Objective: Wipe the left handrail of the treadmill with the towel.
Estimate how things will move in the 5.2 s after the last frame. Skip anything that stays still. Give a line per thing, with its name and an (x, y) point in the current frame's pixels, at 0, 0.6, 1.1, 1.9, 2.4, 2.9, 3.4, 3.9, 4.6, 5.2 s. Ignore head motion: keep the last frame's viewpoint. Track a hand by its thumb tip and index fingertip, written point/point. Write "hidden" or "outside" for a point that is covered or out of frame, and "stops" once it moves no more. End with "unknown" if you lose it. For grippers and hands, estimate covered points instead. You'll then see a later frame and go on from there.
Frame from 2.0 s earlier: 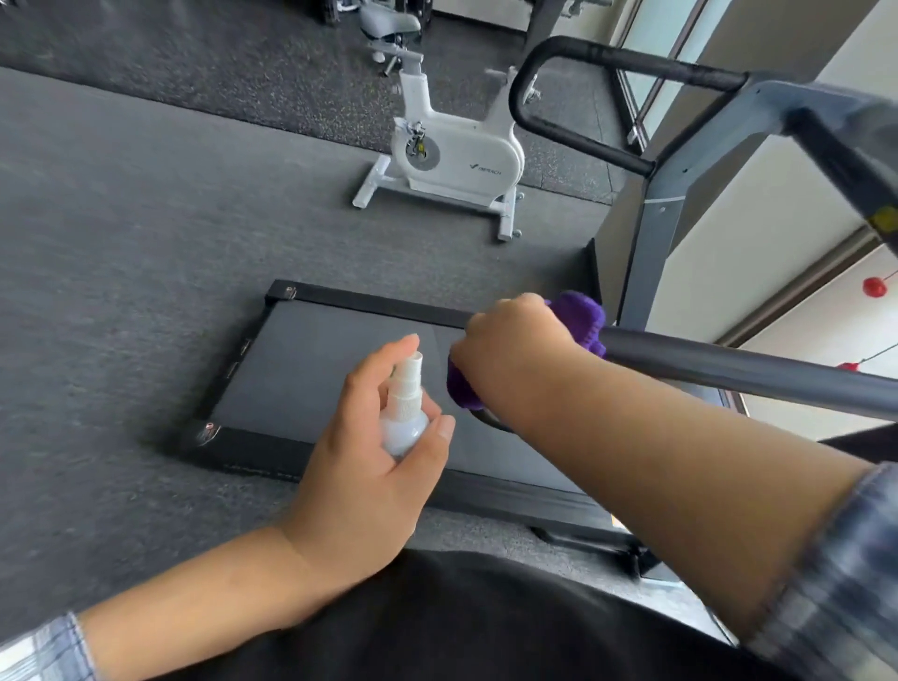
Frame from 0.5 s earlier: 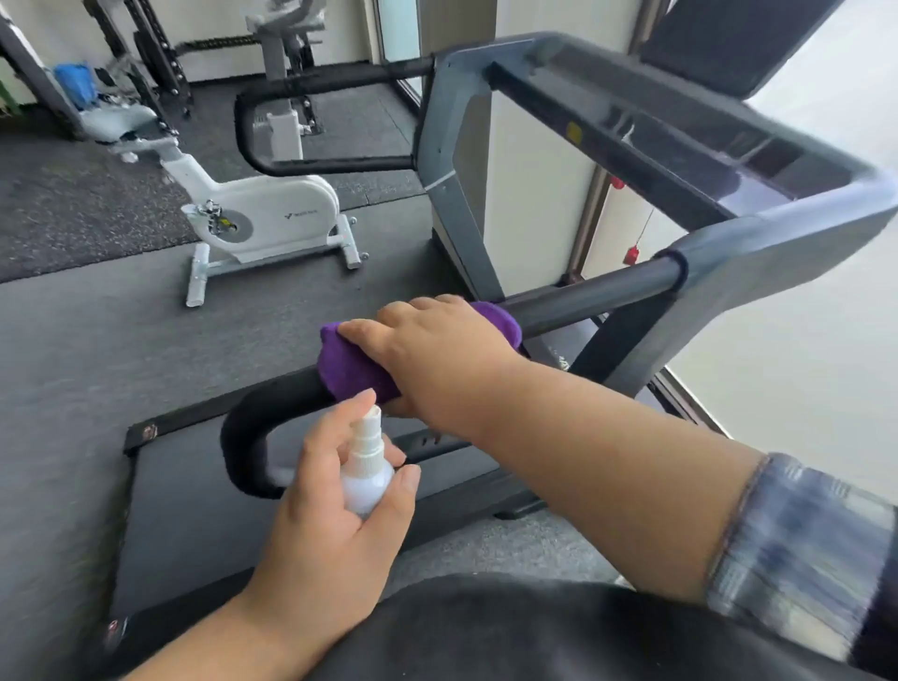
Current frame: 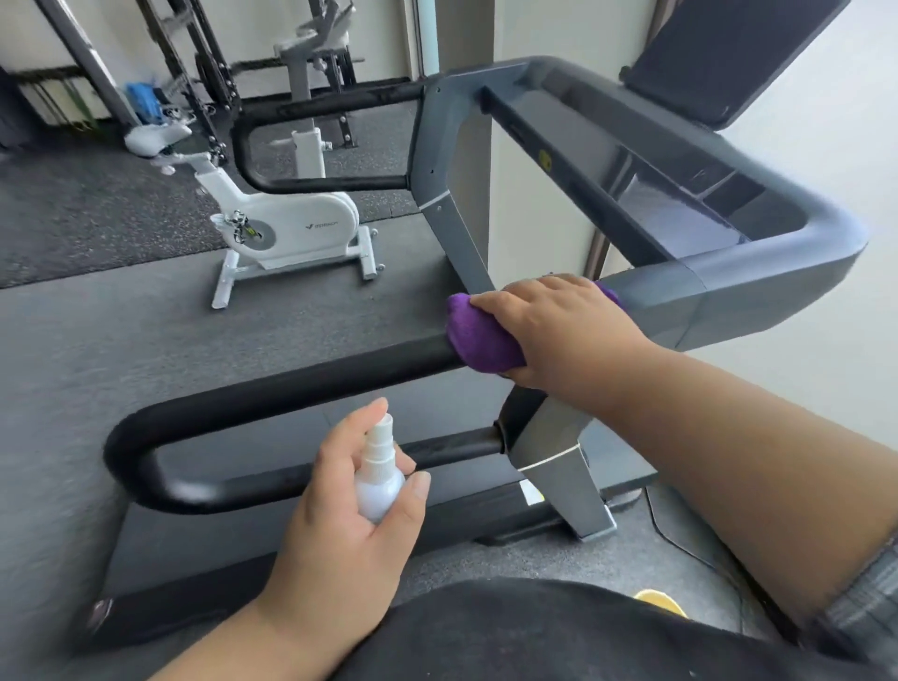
purple towel: (494, 331) (414, 345) (476, 336) (261, 395) (191, 393) (191, 431) (114, 439) (339, 375) (447, 349) (258, 395)
small white spray bottle: (377, 480) (418, 530) (416, 508) (208, 546) outside outside outside (102, 565) (259, 586) (251, 596)
left hand: (424, 498)/(394, 420) (458, 530)/(415, 462) (449, 502)/(411, 441) (260, 535)/(204, 474) (26, 616)/outside outside (39, 612)/outside (170, 577)/(119, 502) (312, 567)/(261, 519) (308, 576)/(252, 519)
right hand: (501, 366)/(477, 296) (401, 393)/(366, 319) (489, 377)/(447, 287) (281, 423)/(237, 345) (139, 476)/(121, 441) (114, 511)/(145, 487) (117, 488)/(127, 394) (317, 419)/(346, 333) (413, 374)/(444, 314) (248, 437)/(267, 364)

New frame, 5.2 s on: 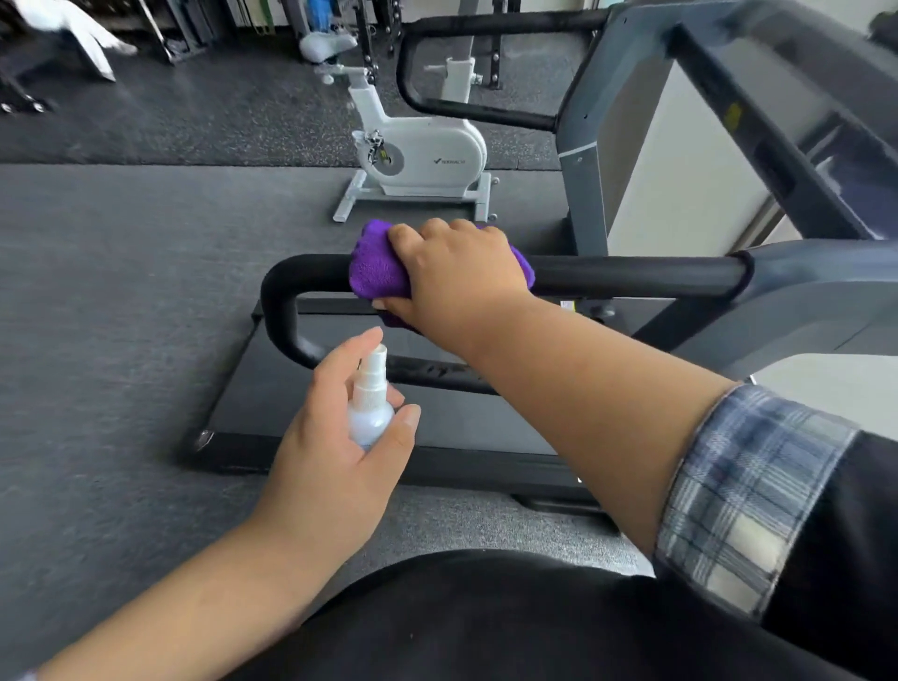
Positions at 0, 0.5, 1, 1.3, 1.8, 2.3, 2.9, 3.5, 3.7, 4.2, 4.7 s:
purple towel: (393, 267) (630, 272) (512, 268) (390, 266) (327, 266) (276, 314) (537, 198) (492, 237) (371, 247) (255, 299) (320, 398)
small white spray bottle: (369, 410) (512, 401) (404, 432) (283, 431) (95, 400) (64, 396) (204, 373) (326, 360) (250, 373) (65, 418) (170, 414)
left hand: (411, 418)/(388, 345) (543, 413)/(544, 338) (441, 439)/(420, 366) (331, 442)/(300, 368) (145, 414)/(109, 345) (119, 416)/(88, 347) (241, 408)/(229, 327) (360, 393)/(359, 314) (299, 396)/(276, 321) (115, 441)/(90, 365) (215, 438)/(200, 375)
right hand: (377, 300)/(406, 242) (613, 285)/(645, 240) (479, 280)/(517, 241) (356, 288)/(397, 243) (258, 303)/(262, 284) (246, 369)/(227, 356) (514, 220)/(563, 171) (456, 245)/(488, 216) (339, 267)/(370, 225) (231, 373)/(210, 324) (328, 390)/(328, 389)

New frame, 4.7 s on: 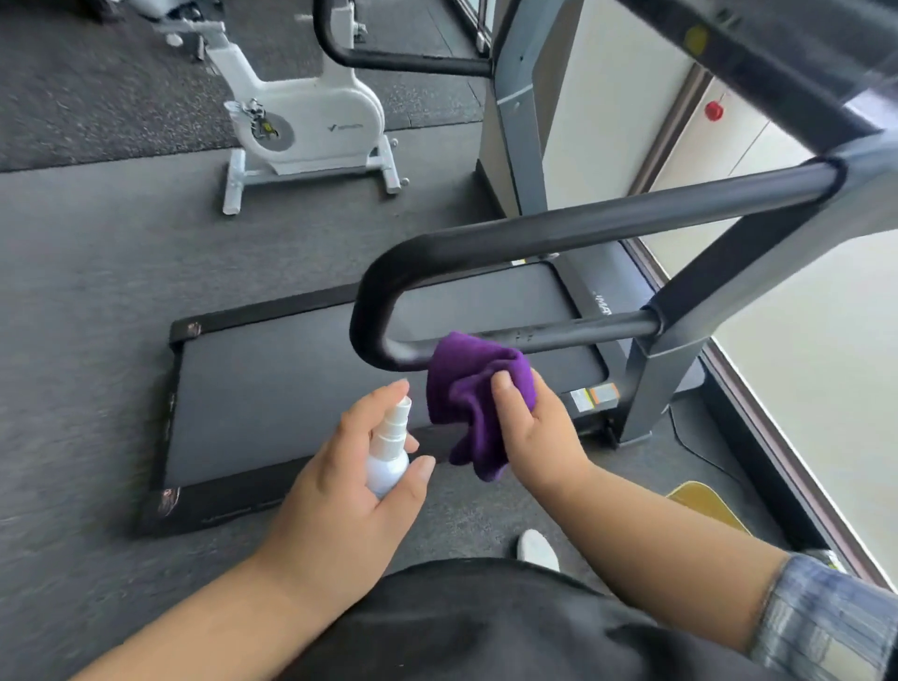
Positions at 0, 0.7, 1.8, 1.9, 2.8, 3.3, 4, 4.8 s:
purple towel: (477, 393) (598, 325) (496, 340) (458, 345) (385, 315) (449, 348) (425, 344) (584, 322)
small white spray bottle: (387, 458) (542, 338) (509, 395) (490, 401) (356, 427) (425, 415) (438, 419) (589, 355)
left hand: (440, 467)/(418, 399) (565, 354)/(560, 290) (532, 396)/(506, 337) (516, 403)/(489, 345) (396, 436)/(373, 366) (456, 429)/(450, 354) (465, 432)/(463, 361) (603, 372)/(609, 306)
right hand: (490, 380)/(475, 382) (595, 349)/(586, 302) (492, 371)/(487, 318) (455, 377)/(451, 323) (343, 360)/(366, 292) (461, 374)/(434, 305) (406, 379)/(402, 315) (579, 358)/(576, 307)

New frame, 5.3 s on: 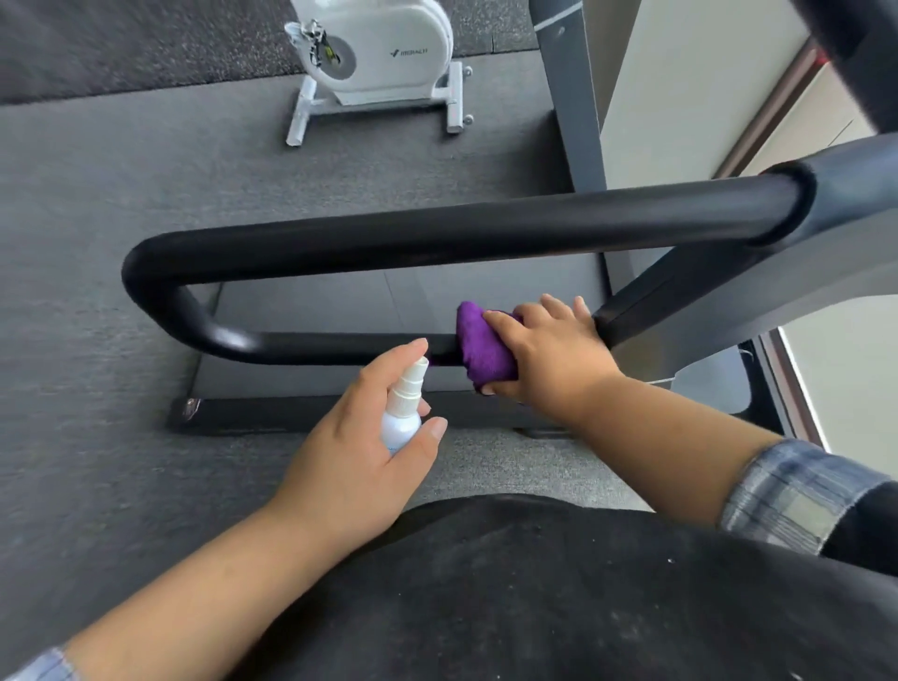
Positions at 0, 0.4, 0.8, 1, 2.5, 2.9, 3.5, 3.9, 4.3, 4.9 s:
purple towel: (490, 347) (441, 342) (295, 343) (262, 342) (410, 445) (413, 474) (514, 461) (560, 421) (483, 346) (358, 345)
small white spray bottle: (401, 416) (297, 453) (127, 509) (54, 523) (283, 389) (316, 364) (452, 349) (457, 355) (370, 428) (319, 456)
left hand: (440, 429)/(431, 354) (341, 459)/(317, 394) (183, 515)/(146, 446) (109, 532)/(80, 458) (306, 384)/(292, 332) (327, 370)/(320, 336) (456, 361)/(455, 316) (466, 365)/(462, 319) (393, 429)/(375, 377) (348, 452)/(319, 403)
right hand: (480, 387)/(491, 312) (425, 380)/(443, 315) (272, 378)/(297, 316) (221, 369)/(253, 302) (391, 463)/(385, 414) (400, 506)/(383, 443) (499, 482)/(488, 426) (546, 437)/(539, 395) (471, 377)/(479, 313) (361, 386)/(362, 314)

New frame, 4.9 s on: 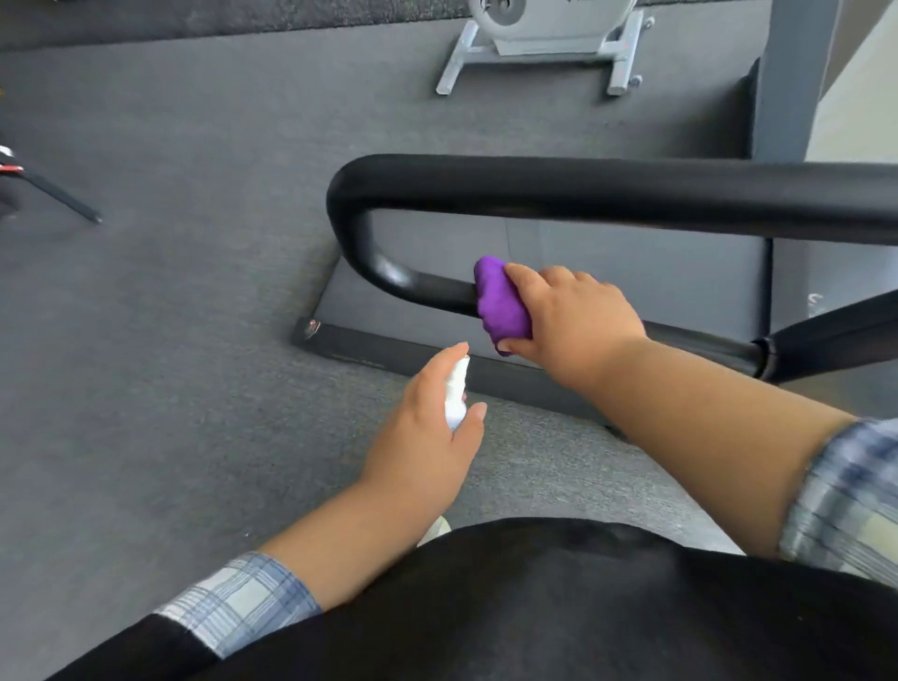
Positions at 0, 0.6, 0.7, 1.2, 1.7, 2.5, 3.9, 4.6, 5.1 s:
purple towel: (505, 302) (412, 279) (409, 260) (370, 248) (476, 289) (464, 289) (631, 331) (359, 264) (392, 273)
small white spray bottle: (456, 400) (353, 377) (338, 369) (316, 338) (333, 328) (370, 345) (472, 410) (294, 344) (309, 337)
left hand: (481, 405)/(468, 350) (379, 387)/(371, 336) (363, 382)/(359, 330) (337, 355)/(341, 305) (354, 346)/(359, 297) (394, 360)/(401, 308) (497, 419)/(499, 365) (321, 355)/(310, 301) (333, 354)/(337, 299)
right hand: (500, 344)/(516, 271) (389, 300)/(414, 245) (384, 256)/(415, 224) (328, 272)/(388, 211) (458, 324)/(491, 258) (476, 332)/(474, 258) (610, 366)/(642, 289) (350, 255)/(379, 204) (382, 293)/(404, 226)

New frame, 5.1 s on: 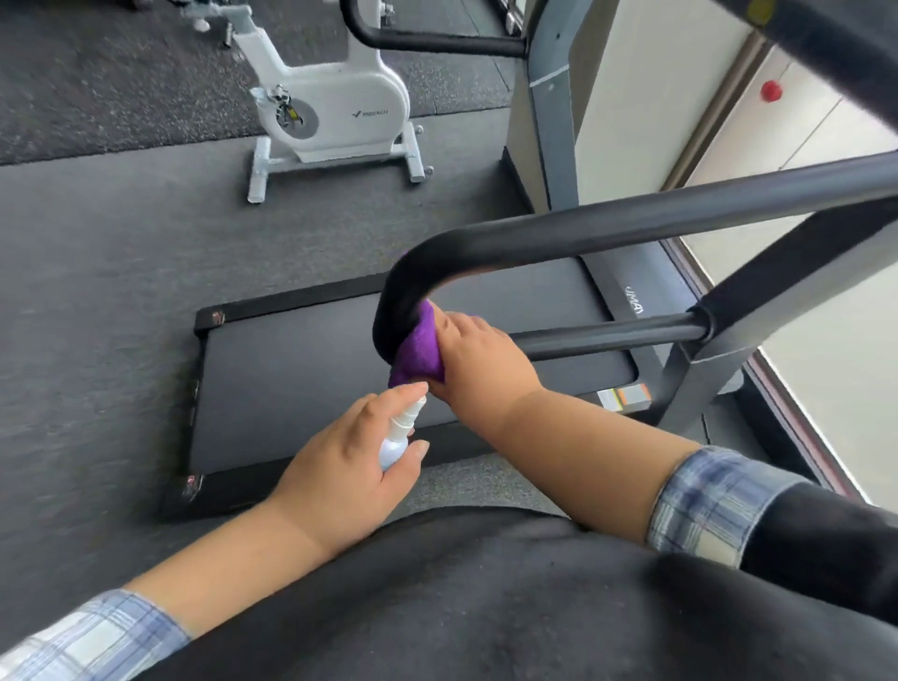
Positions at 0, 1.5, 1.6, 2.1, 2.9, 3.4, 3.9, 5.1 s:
purple towel: (418, 351) (644, 325) (627, 327) (487, 341) (509, 343) (640, 326) (509, 340) (642, 328)
small white spray bottle: (396, 441) (589, 412) (576, 431) (448, 485) (472, 433) (556, 409) (449, 458) (527, 428)
left hand: (428, 448)/(419, 385) (602, 422)/(603, 363) (589, 436)/(585, 377) (467, 486)/(455, 425) (493, 444)/(493, 384) (574, 418)/(565, 362) (469, 457)/(449, 401) (545, 441)/(548, 377)
right hand: (413, 375)/(416, 303) (636, 359)/(633, 296) (610, 358)/(607, 298) (456, 368)/(460, 311) (506, 375)/(507, 312) (633, 358)/(638, 299) (484, 371)/(488, 315) (641, 359)/(632, 302)

